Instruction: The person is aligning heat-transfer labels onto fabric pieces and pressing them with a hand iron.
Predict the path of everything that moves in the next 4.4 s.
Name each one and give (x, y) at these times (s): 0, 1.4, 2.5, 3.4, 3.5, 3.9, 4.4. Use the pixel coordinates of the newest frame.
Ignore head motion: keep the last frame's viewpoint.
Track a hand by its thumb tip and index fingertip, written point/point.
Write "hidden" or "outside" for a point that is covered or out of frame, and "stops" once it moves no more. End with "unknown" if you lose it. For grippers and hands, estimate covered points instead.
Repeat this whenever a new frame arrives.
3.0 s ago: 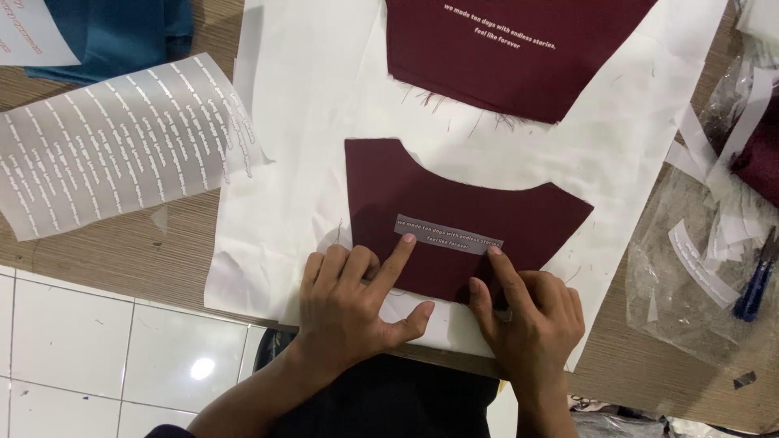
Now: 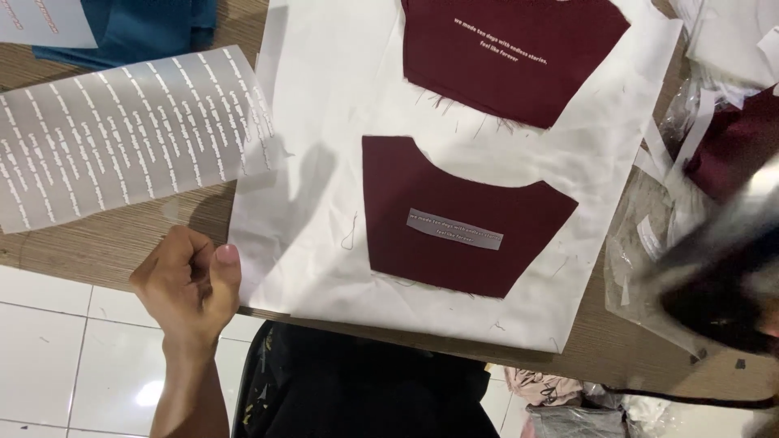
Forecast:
steel hand iron with black handle: (724, 274) (475, 225) (472, 223) (471, 221) (471, 222) (500, 225) outside
left hand: (225, 244)/(206, 276) (417, 77)/(403, 74) (405, 167)/(411, 160) (402, 164)/(410, 160) (402, 166)/(410, 161) (399, 169)/(412, 164) (407, 170)/(422, 164)
right hand: (721, 269)/(710, 264) (471, 206)/(504, 241) (471, 200)/(504, 242) (469, 198)/(503, 240) (466, 200)/(500, 239) (547, 235)/(549, 254) outside

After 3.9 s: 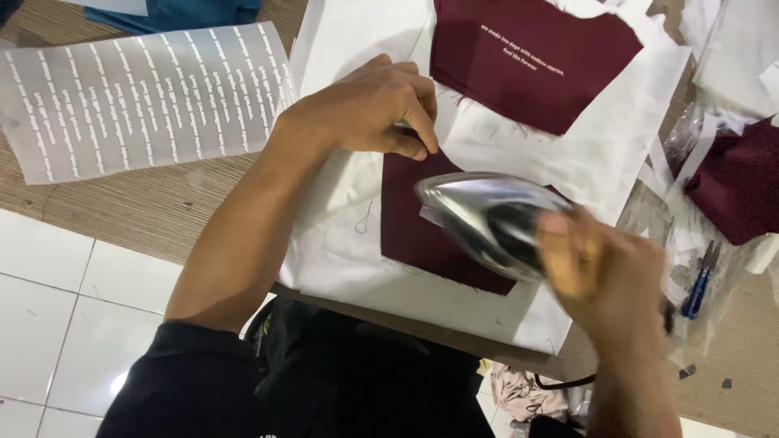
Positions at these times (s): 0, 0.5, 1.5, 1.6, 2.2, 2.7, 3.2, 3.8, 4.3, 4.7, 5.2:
steel hand iron with black handle: (511, 225) outside (745, 348) stops
maroon fabric piece with label: (463, 219) (463, 219) (463, 219) (477, 222) (481, 211) stops
translucent heat-transfer label strip: (430, 215) (430, 215) (430, 215) (430, 215) (476, 212) stops
left hand: (421, 160)/(434, 157) (431, 160)/(445, 156) (437, 161)/(450, 154) (430, 157)/(445, 149) (434, 138)/(440, 133) (456, 199)/(443, 170) (439, 193)/(440, 171) (438, 224)/(467, 209) (454, 236)/(461, 217) (435, 236)/(418, 212) (412, 232)/(417, 182)
right hand: (562, 232)/(560, 253) outside unknown

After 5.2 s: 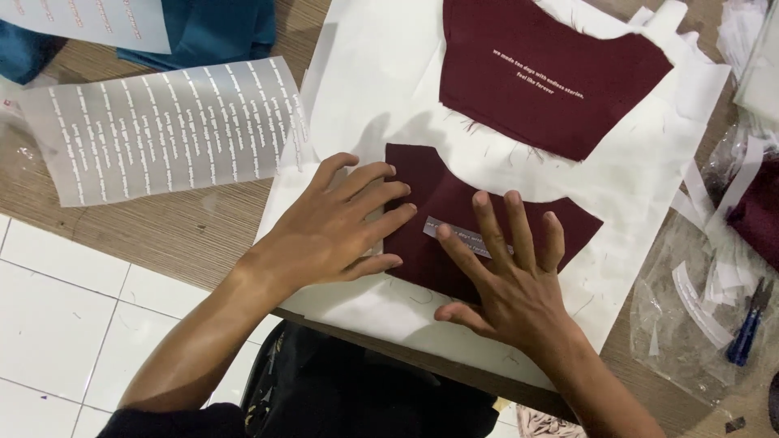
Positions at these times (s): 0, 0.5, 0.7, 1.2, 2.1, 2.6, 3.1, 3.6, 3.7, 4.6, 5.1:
left hand: (405, 259)/(410, 209) (408, 258)/(414, 208) (407, 260)/(415, 210) (406, 266)/(421, 212) (405, 256)/(418, 197) (407, 256)/(422, 200) (411, 257)/(435, 195) (440, 316)/(467, 230) (442, 320)/(469, 232) (458, 318)/(477, 224) (446, 315)/(463, 231)
right hand: (432, 317)/(440, 229) (450, 307)/(458, 228) (476, 314)/(484, 239) (498, 326)/(515, 247) (413, 302)/(414, 224) (467, 342)/(499, 251) (470, 349)/(504, 270) (447, 343)/(470, 262) (444, 347)/(473, 261) (456, 340)/(488, 264) (442, 333)/(459, 262)

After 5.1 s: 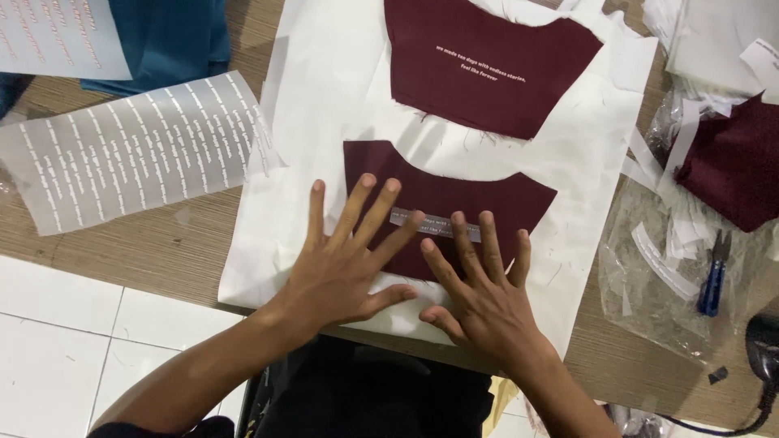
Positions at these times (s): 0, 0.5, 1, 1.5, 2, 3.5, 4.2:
translucent heat-transfer label strip: (436, 225) (436, 225) (436, 225) (436, 225) (436, 225) (400, 217) (442, 218)
left hand: (420, 295)/(424, 212) (466, 305)/(471, 217) (433, 295)/(436, 232) (432, 301)/(423, 215) (438, 311)/(431, 220) (380, 246)/(366, 175) (376, 242)/(370, 175)
right hand: (419, 313)/(425, 243) (454, 309)/(481, 241) (422, 310)/(449, 228) (422, 304)/(462, 227) (414, 314)/(449, 233) (380, 213)/(389, 213) (450, 206)/(448, 210)

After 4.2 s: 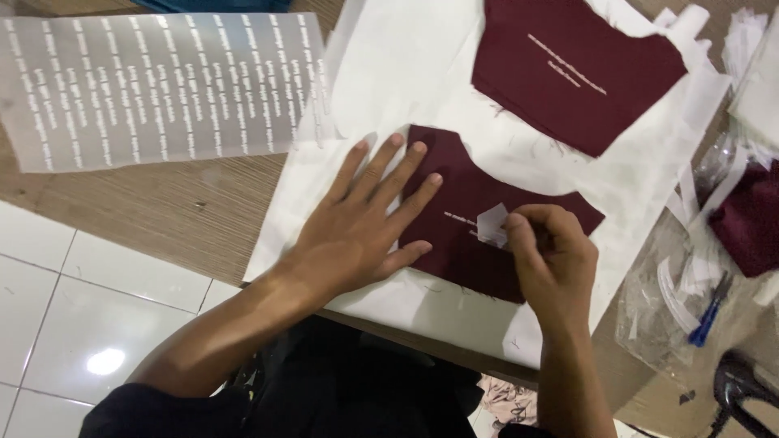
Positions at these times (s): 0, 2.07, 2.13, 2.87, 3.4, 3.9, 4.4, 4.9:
steel hand iron with black handle: (745, 392) (751, 356) (699, 306) (509, 233) (509, 233) (616, 255) outside outside
translucent heat-transfer label strip: (493, 226) (724, 198) stops
left hand: (432, 245)/(442, 172) (430, 234)/(436, 156) (426, 232)/(435, 156) (392, 208)/(412, 133) (393, 208)/(421, 144) (413, 208)/(420, 141) (442, 228)/(460, 166) (443, 226)/(456, 165)
right hand: (515, 219)/(511, 222) (757, 316)/(751, 349) (725, 298)/(726, 338) (508, 212)/(549, 252) (516, 210)/(547, 248) (699, 268)/(680, 254) outside outside

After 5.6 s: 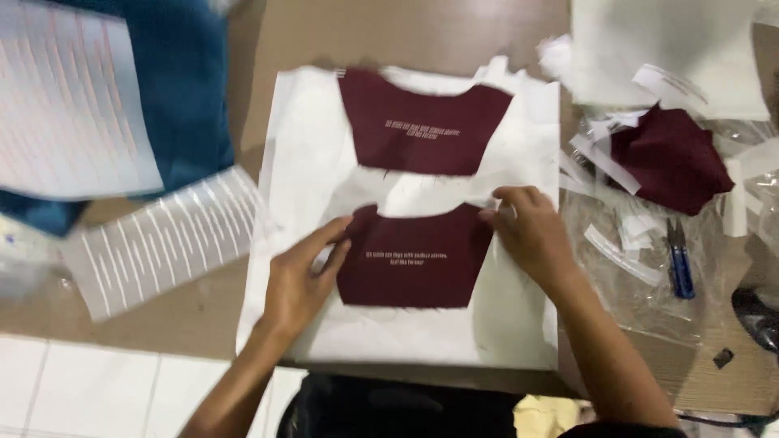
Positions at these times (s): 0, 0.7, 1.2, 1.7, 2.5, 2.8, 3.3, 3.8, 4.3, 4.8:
maroon fabric piece with label: (410, 258) (424, 127) stops
translucent heat-transfer label strip: (605, 163) (605, 163) (605, 163) (605, 163) (606, 171) (669, 141) hidden hidden hidden hidden
plain maroon fabric piece: (672, 158) (672, 158) (672, 158) (672, 158) (672, 158) (672, 158) (709, 133) (476, 156) (447, 146) (429, 129)
left hand: (347, 245)/(349, 216) (343, 101)/(357, 81) (367, 154)/(373, 132) (373, 189)/(380, 156) (349, 250)/(357, 224) (353, 253)/(360, 222) (433, 223)/(438, 184) (513, 155)/(536, 135) (455, 128)/(465, 108) (373, 84)/(388, 80)
right hand: (490, 210)/(499, 197) (514, 86)/(520, 81) (455, 149)/(458, 133) (453, 171)/(457, 159) (636, 181)/(646, 178) (720, 159)/(709, 155) (758, 82)/(770, 101) (539, 205)/(589, 199) (474, 169)/(481, 161) (499, 143)/(504, 136)

